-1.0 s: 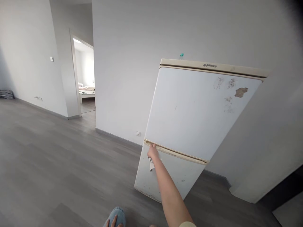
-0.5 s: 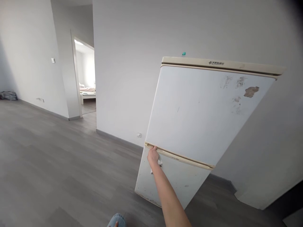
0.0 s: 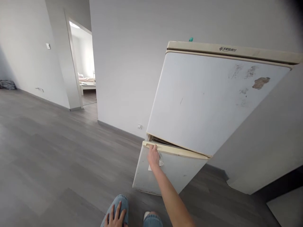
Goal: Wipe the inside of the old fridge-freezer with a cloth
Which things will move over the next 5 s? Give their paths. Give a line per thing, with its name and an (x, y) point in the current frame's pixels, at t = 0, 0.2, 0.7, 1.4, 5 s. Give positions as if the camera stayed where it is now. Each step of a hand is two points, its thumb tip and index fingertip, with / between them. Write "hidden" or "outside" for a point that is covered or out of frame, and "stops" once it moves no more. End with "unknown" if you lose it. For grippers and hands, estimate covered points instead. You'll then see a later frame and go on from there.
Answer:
white cloth: (159, 161) (151, 170) (153, 195) outside outside
white lower freezer door: (171, 172) (171, 174) (171, 189) (177, 213) outside
right hand: (152, 152)/(151, 148) (153, 156)/(151, 152) (158, 175)/(156, 170) (186, 224)/(186, 224) outside

